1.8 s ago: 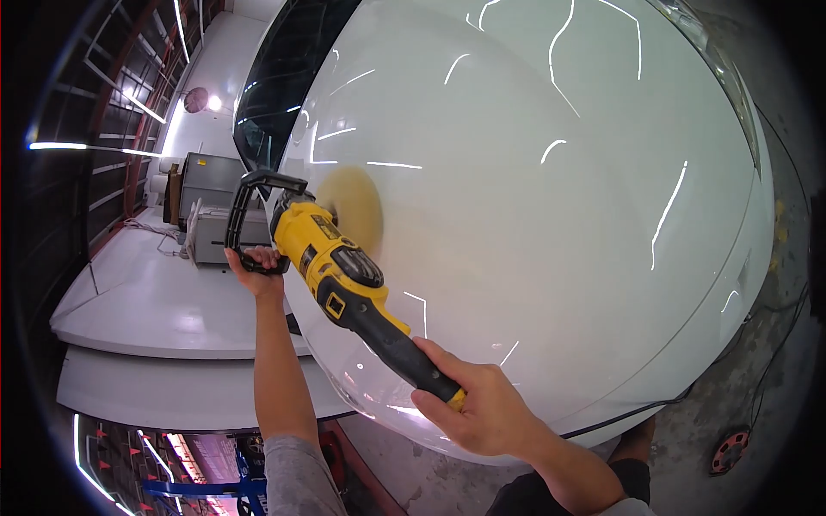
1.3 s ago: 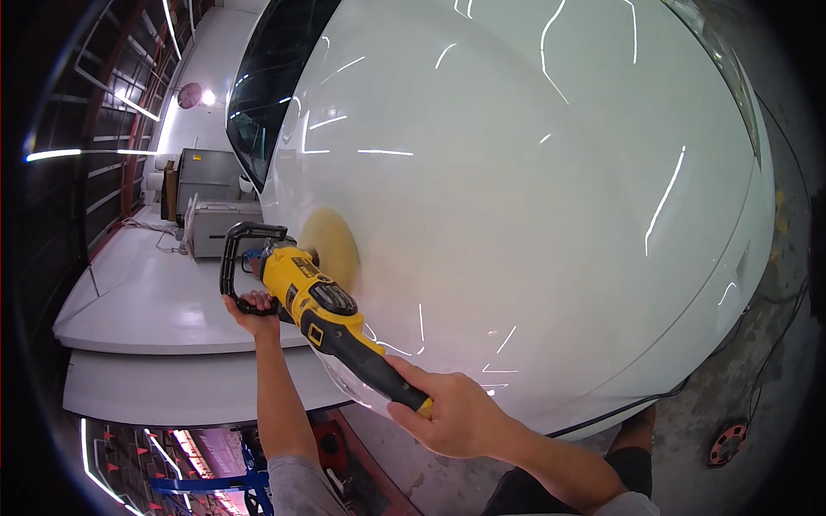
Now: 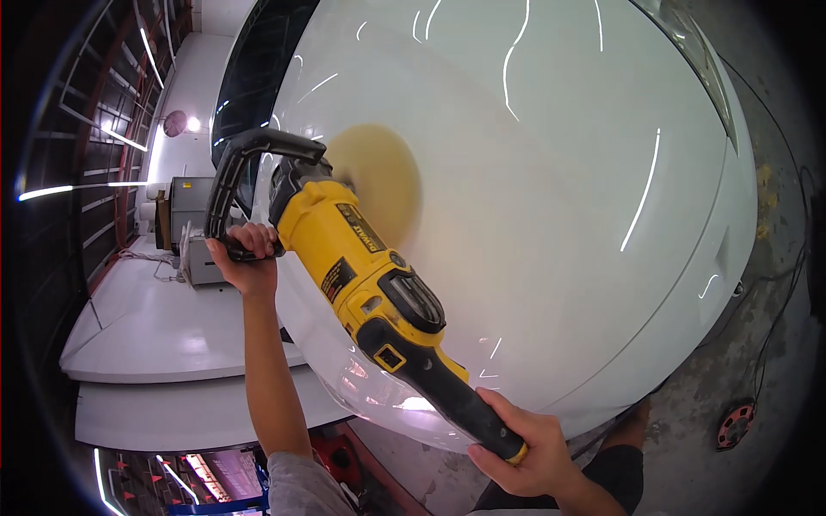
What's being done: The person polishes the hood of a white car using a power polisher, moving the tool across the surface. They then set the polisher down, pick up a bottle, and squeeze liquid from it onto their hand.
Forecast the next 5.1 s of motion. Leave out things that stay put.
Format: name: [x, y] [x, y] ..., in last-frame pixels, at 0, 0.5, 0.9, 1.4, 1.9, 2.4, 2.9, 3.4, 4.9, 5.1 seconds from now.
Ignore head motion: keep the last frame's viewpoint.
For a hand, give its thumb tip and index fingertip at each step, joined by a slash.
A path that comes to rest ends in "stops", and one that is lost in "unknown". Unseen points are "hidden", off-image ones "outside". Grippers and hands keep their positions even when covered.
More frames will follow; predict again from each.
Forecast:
yellow and black power polisher: [361, 273] [343, 262] [341, 269] [338, 264] [340, 185] [365, 240] [329, 171] [331, 240] [448, 201] [443, 227]
left hand: [202, 242]/[247, 251] [209, 259]/[249, 266] [213, 286]/[252, 292] [214, 299]/[254, 304] [202, 217]/[245, 226] [216, 266]/[261, 271] [209, 210]/[247, 217] [224, 280]/[260, 283] [261, 189]/[313, 193] [259, 214]/[309, 216]
right hand: [474, 451]/[483, 392] [475, 415]/[474, 356] [498, 407]/[489, 345] [517, 381]/[495, 319] [523, 359]/[508, 271] [558, 386]/[540, 313] [477, 290]/[463, 226] [471, 332]/[453, 275] [578, 386]/[583, 331] [571, 396]/[574, 344]

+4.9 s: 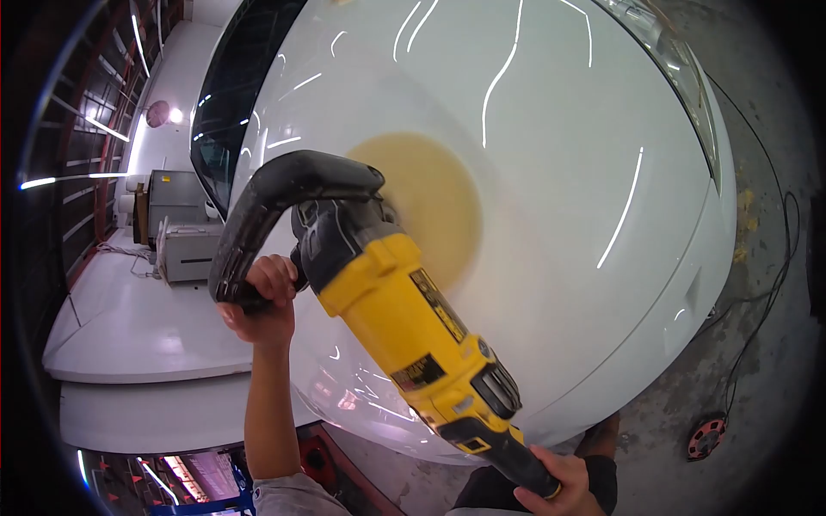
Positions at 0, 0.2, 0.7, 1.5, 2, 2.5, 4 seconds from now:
yellow and black power polisher: [410, 329] [405, 350] [346, 353] [349, 364] [325, 312] [314, 300] [348, 289]
left hand: [208, 313]/[266, 298] [212, 337]/[265, 320] [215, 355]/[253, 345] [239, 382]/[272, 378] [208, 299]/[241, 305] [209, 284]/[243, 288] [210, 271]/[247, 278]
right hand: [523, 492]/[536, 447] [517, 496]/[527, 454] [473, 473]/[467, 432] [473, 448]/[460, 404] [429, 437]/[429, 388] [408, 427]/[409, 381] [456, 432]/[460, 381]

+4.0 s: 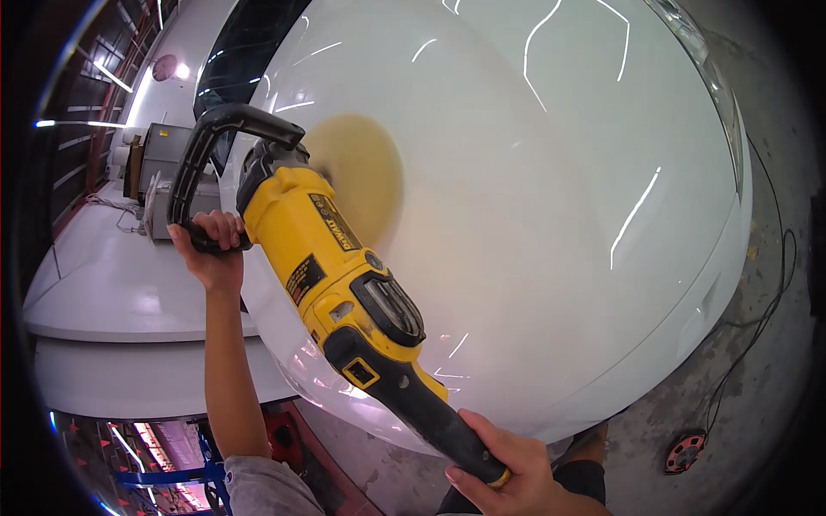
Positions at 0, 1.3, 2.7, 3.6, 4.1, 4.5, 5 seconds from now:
yellow and black power polisher: [332, 271] [328, 253] [291, 228] [381, 87] [451, 20] [360, 63] [288, 133]
left hand: [165, 229]/[211, 242] [163, 214]/[206, 229] [172, 242]/[207, 255] [193, 78]/[229, 109] outside/[281, 14] [204, 50]/[240, 73] [169, 139]/[200, 156]
right hand: [459, 475]/[472, 413] [458, 464]/[472, 397] [431, 376]/[424, 306] [613, 316]/[575, 228] [630, 263]/[613, 180] [503, 252]/[501, 180] [400, 260]/[401, 205]

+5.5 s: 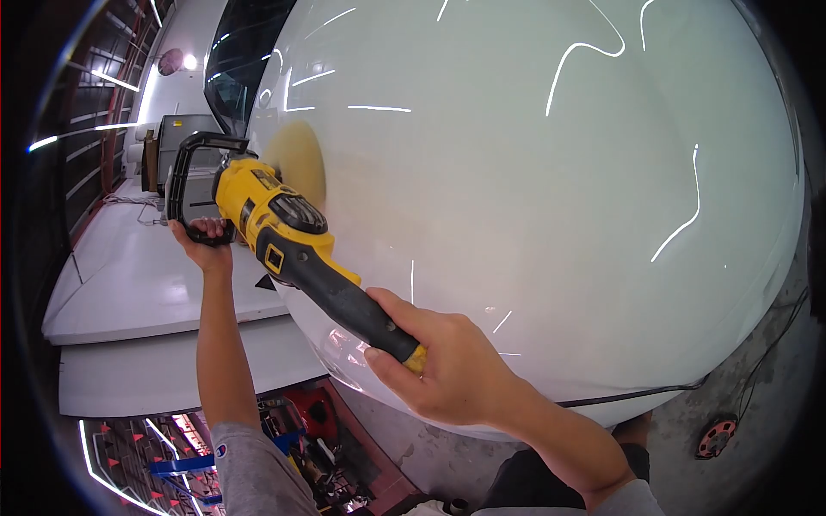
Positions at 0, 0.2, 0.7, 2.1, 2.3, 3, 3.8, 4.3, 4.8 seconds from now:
yellow and black power polisher: [268, 213] [273, 237] [289, 287] [341, 111] [354, 128] [293, 248] [267, 157] [262, 132] [251, 184]
left hand: [168, 225]/[201, 233] [170, 247]/[204, 254] [183, 297]/[216, 302] [145, 123]/[193, 134] [139, 133]/[193, 142] [158, 265]/[200, 260] [154, 186]/[191, 190] [156, 149]/[193, 154] [153, 208]/[190, 207]
right hand: [381, 357]/[379, 298] [387, 372]/[384, 314] [416, 417]/[410, 363] [542, 416]/[564, 311] [546, 440]/[570, 344] [455, 437]/[459, 370] [422, 401]/[430, 296] [381, 374]/[407, 283] [354, 366]/[366, 293]

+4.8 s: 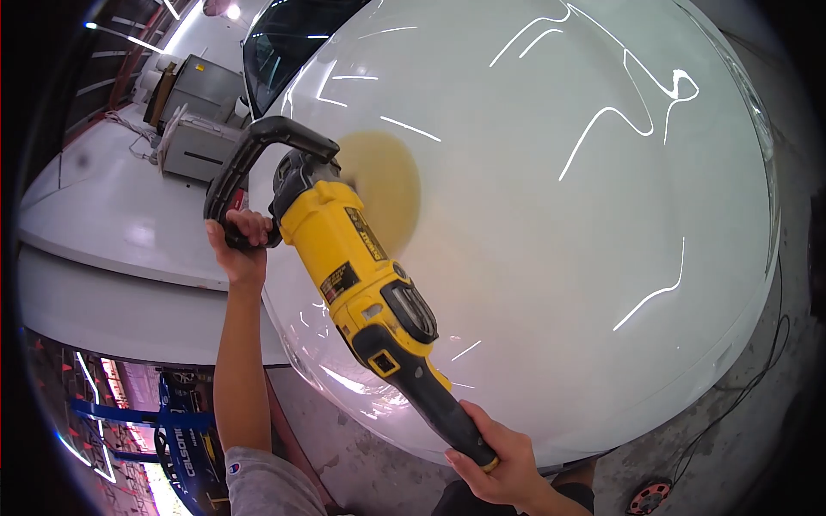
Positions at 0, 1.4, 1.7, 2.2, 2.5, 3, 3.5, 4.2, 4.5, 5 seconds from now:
yellow and black power polisher: [357, 273] [594, 231] [544, 366] [599, 351] [684, 350] [554, 432] [558, 467] [513, 436] [457, 438] [306, 340]
left hand: [199, 225]/[242, 236] [345, 143]/[396, 184] [312, 402]/[350, 326] [518, 424]/[473, 371] [657, 396]/[588, 375] [410, 496]/[379, 469] outside/[426, 492] [386, 486]/[369, 452] [340, 469]/[323, 447] [207, 274]/[229, 294]
right hand: [449, 454]/[464, 406] [669, 452]/[677, 400] [633, 502]/[643, 455] [653, 487]/[654, 470] [668, 485]/[679, 467] outside outside outside outside [377, 470]/[398, 459]

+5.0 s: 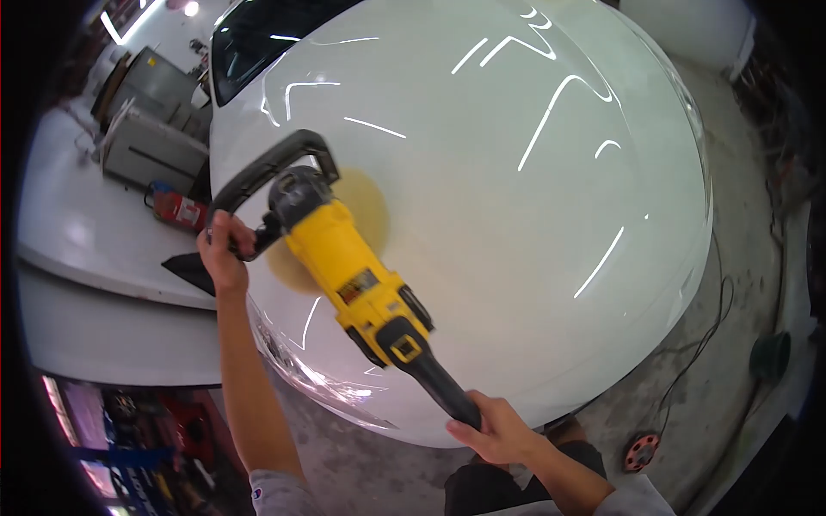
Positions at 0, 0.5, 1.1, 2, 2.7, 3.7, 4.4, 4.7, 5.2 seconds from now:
yellow and black power polisher: [355, 277] [418, 338] [388, 321] [377, 160] [422, 225] [392, 283] [559, 199] [583, 215] [533, 268]
left hand: [216, 210]/[236, 241] [249, 313]/[276, 316] [220, 261]/[248, 274] [240, 67]/[258, 101] [259, 106]/[286, 142] [203, 220]/[239, 243] [407, 27]/[417, 88] [471, 34]/[461, 89] [394, 125]/[395, 163]
right hand: [449, 425]/[458, 413] [510, 447]/[512, 431] [471, 453]/[477, 437] [436, 324]/[452, 341] [465, 401]/[477, 393] [492, 419]/[499, 407] [599, 381]/[599, 368] [600, 389]/[600, 376] [564, 427]/[569, 407]

